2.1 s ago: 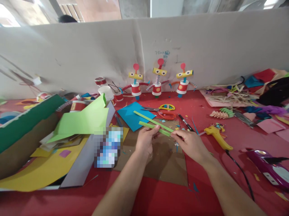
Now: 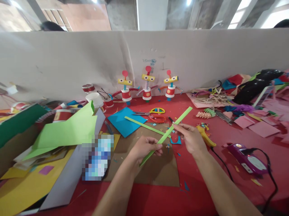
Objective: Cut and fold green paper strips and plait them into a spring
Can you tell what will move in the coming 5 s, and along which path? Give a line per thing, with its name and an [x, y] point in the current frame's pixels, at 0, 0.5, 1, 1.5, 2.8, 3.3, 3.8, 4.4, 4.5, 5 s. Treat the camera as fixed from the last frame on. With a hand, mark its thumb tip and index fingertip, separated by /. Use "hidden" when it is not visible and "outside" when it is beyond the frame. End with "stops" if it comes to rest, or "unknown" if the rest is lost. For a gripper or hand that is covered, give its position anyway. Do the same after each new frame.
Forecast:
folded green paper strip: [166, 135] [164, 133] [165, 141] [166, 136] [150, 143] [149, 145] [147, 147] [145, 147] stops
yellow hot glue gun: [205, 135] [205, 135] [205, 135] [205, 135] [200, 131] [208, 131] [197, 156] [196, 158] [195, 157] [183, 149]
left hand: [165, 145]/[162, 148] [161, 144]/[158, 148] [160, 152]/[157, 155] [164, 145]/[163, 148] [150, 145]/[153, 143] [152, 147]/[154, 145] [149, 147]/[152, 142] [151, 145]/[155, 144] [151, 141]/[154, 140] [151, 144]/[155, 141]
right hand: [174, 125]/[174, 127] [173, 126]/[170, 124] [185, 120]/[188, 121] [168, 129]/[166, 130] [198, 140]/[196, 136] [208, 137]/[211, 128] [193, 163]/[189, 160] [194, 163]/[189, 165] [194, 162]/[189, 164] [183, 151]/[180, 159]

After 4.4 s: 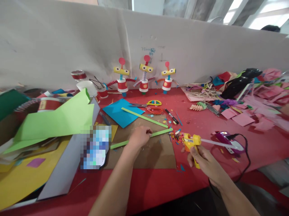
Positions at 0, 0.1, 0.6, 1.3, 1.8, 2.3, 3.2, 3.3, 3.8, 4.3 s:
yellow hot glue gun: [192, 143] [191, 142] [181, 135] [184, 131] [179, 133] [169, 135] [200, 126] [200, 128] [173, 135] [176, 134]
right hand: [190, 147]/[184, 149] [190, 146]/[185, 149] [181, 137]/[177, 144] [182, 136]/[180, 139] [178, 137]/[177, 142] [169, 141]/[168, 145] [197, 129]/[200, 135] [199, 128]/[197, 135] [173, 138]/[172, 145] [175, 138]/[175, 144]

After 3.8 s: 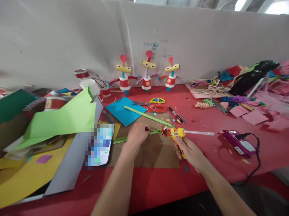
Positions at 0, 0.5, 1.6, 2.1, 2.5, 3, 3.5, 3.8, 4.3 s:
folded green paper strip: [145, 134] [146, 134] [146, 133] [146, 133] [152, 130] [161, 124] [162, 126] [162, 124] [162, 119]
yellow hot glue gun: [177, 134] [180, 133] [202, 132] [211, 129] [201, 124] stops
left hand: [149, 133]/[150, 132] [149, 133]/[150, 132] [149, 132]/[150, 131] [149, 131]/[150, 132] [152, 128]/[154, 129] [160, 125]/[163, 126] [157, 126]/[160, 130] [159, 124]/[160, 128] [160, 121]/[160, 124]
right hand: [176, 137]/[175, 144] [179, 137]/[179, 143] [204, 145]/[194, 134] [206, 139]/[200, 131] [204, 130]/[203, 120] [164, 123]/[164, 123] [193, 109]/[193, 110] [175, 120]/[173, 117] [201, 107]/[197, 110]

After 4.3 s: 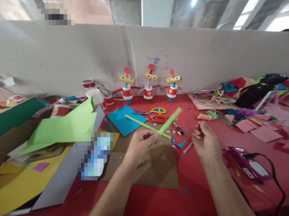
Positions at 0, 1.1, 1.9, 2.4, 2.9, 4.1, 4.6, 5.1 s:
folded green paper strip: [160, 133] [182, 131] [168, 137] [160, 145] [160, 147] [158, 147] stops
yellow hot glue gun: [203, 142] [203, 142] [201, 139] [216, 158] [189, 157] [198, 153] [205, 152] [204, 152]
left hand: [158, 135]/[158, 138] [161, 138]/[165, 134] [157, 140]/[161, 140] [153, 146]/[155, 147] [153, 149]/[155, 151] [155, 149]/[155, 150] stops
right hand: [202, 122]/[198, 125] [174, 134]/[171, 133] [209, 150]/[206, 139] [206, 160]/[205, 162] [185, 161]/[191, 177] [192, 156]/[195, 165] [199, 155]/[204, 167] [198, 154]/[202, 167]

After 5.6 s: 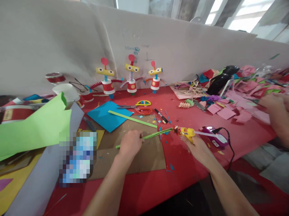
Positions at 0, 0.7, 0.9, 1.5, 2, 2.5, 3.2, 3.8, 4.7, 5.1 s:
folded green paper strip: [145, 137] [146, 137] [146, 137] [146, 123] [158, 120] [154, 123] [144, 120] [151, 124] [147, 126] [148, 123]
yellow hot glue gun: [187, 133] [189, 132] [190, 132] [187, 126] [188, 128] stops
left hand: [143, 140]/[141, 140] [143, 140]/[141, 140] [143, 140]/[141, 140] [138, 128]/[141, 129] [142, 129]/[146, 129] [140, 128]/[144, 132] [135, 126]/[139, 128] [147, 131]/[149, 135] [140, 130]/[142, 133] [145, 129]/[147, 127]
right hand: [183, 136]/[185, 143] [184, 135]/[185, 139] [185, 135]/[187, 139] [188, 128]/[191, 122] [149, 124]/[148, 124] [167, 112]/[168, 113] [185, 103]/[184, 105] [149, 127]/[148, 129] [177, 106]/[177, 108] [151, 123]/[149, 127]

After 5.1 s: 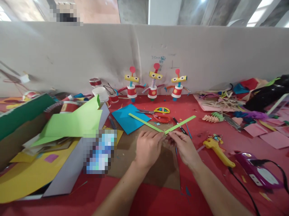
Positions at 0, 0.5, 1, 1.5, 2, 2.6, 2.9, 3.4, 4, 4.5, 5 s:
folded green paper strip: [166, 132] [165, 138] [168, 145] [153, 127] [149, 130] [164, 119] [163, 118] [175, 115] [191, 109] [192, 109] [155, 115]
folded green paper strip: [149, 125] [149, 125] [149, 125] [149, 125] [149, 125] [149, 125] [146, 128] [137, 124] [141, 124] [141, 121] [135, 106]
left hand: [162, 138]/[164, 135] [167, 141]/[164, 147] [169, 150]/[165, 155] [159, 130]/[158, 131] [141, 122]/[139, 125] [153, 130]/[151, 127] [157, 135]/[155, 132] [163, 133]/[163, 134] [168, 139]/[165, 137] [166, 141]/[164, 137] [155, 140]/[153, 138]
right hand: [169, 133]/[167, 136] [168, 135]/[168, 139] [194, 124]/[196, 125] [162, 141]/[161, 144] [170, 142]/[173, 149] [172, 136]/[173, 136] [171, 137]/[172, 138] [176, 129]/[174, 135] [174, 130]/[170, 130] [174, 129]/[171, 130] [167, 138]/[164, 141]

